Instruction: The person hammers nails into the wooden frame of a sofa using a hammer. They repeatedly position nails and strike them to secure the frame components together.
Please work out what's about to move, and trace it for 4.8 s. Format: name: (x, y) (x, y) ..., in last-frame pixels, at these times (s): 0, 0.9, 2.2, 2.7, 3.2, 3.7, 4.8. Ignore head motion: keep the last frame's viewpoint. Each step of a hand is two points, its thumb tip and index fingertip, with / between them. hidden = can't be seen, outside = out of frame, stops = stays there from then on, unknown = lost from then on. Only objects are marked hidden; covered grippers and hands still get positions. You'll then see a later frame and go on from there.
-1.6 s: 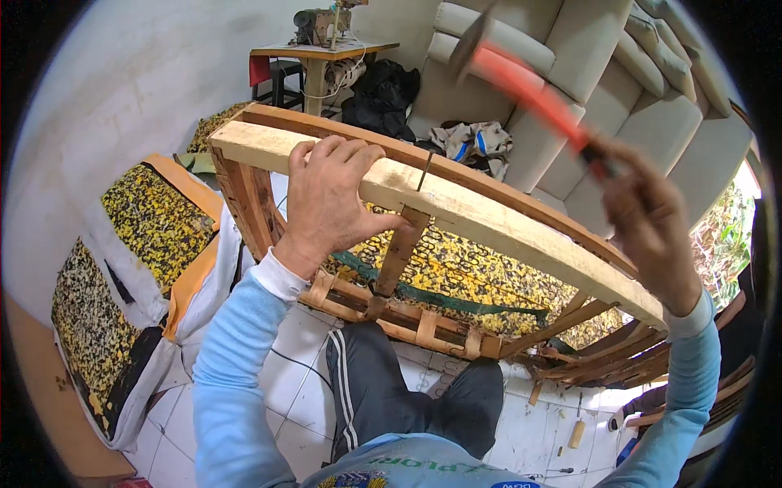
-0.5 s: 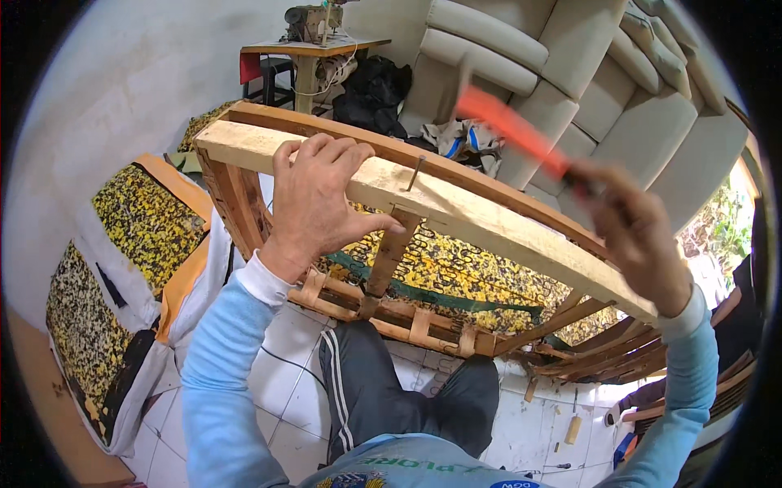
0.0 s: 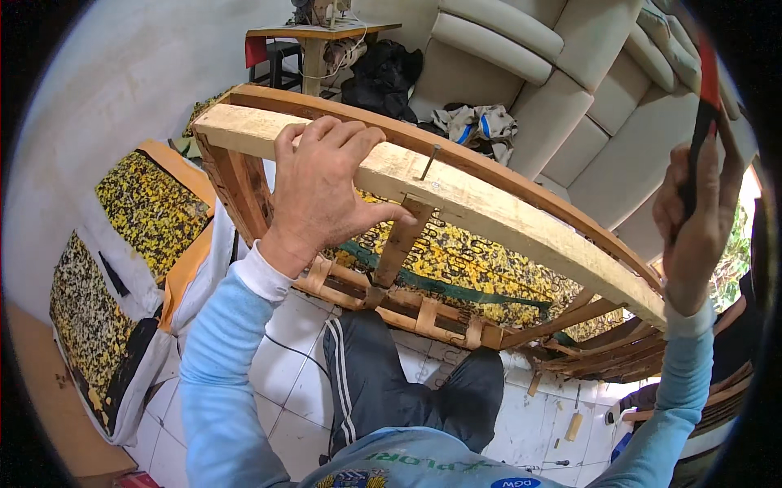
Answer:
hammer with orange-red and black handle: (709, 83) (504, 153) (736, 166) (504, 178) (620, 87) (743, 195) (744, 207)
right hand: (659, 175)/(666, 125) (603, 224)/(596, 203) (708, 181)/(685, 180) (610, 228)/(610, 227) (637, 211)/(628, 210) (678, 196)/(660, 205) (685, 198)/(667, 201)

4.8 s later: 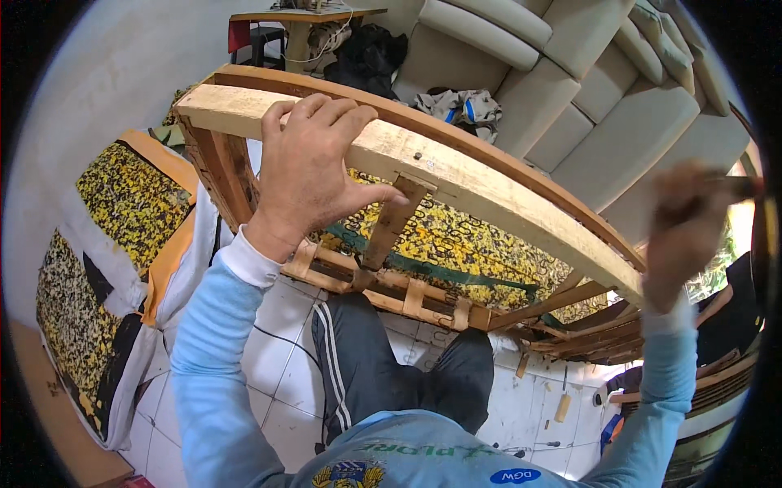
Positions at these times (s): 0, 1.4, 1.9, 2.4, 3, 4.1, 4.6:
hammer with orange-red and black handle: (733, 189) (494, 197) (529, 316) (439, 314) (373, 230) (373, 227) (475, 375)
left hand: (395, 200)/(369, 116) (357, 201)/(363, 106) (417, 195)/(408, 153) (399, 156)/(386, 133) (365, 102)/(344, 108) (362, 137)/(344, 104) (333, 162)/(334, 112)
right hand: (676, 178)/(659, 181) (572, 264)/(581, 251) (531, 366)/(535, 366) (468, 362)/(474, 347) (436, 278)/(449, 269) (455, 284)/(466, 272) (495, 394)/(494, 396)

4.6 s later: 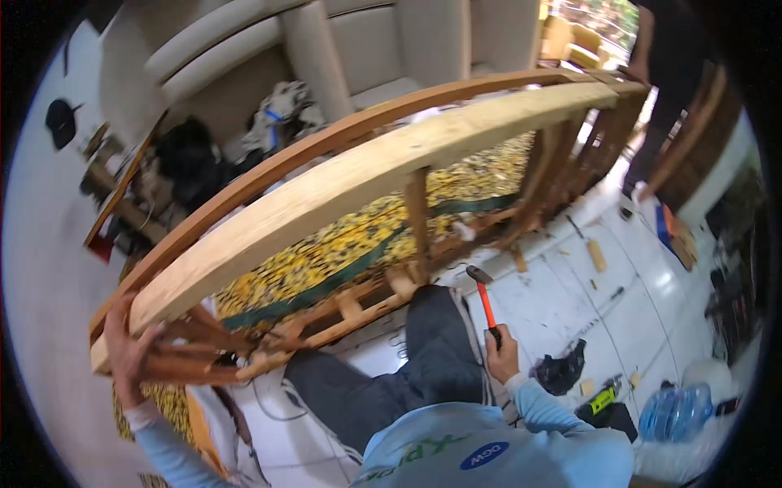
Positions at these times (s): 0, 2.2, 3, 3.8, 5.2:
hammer with orange-red and black handle: (486, 306) hidden (518, 369) stops
long thin pale stick: hidden hidden (608, 444) hidden (482, 227)
right hand: (488, 333)/(491, 333) (472, 195)/(466, 112) (528, 363)/(540, 357) (595, 442)/(592, 436) (352, 267)/(360, 274)

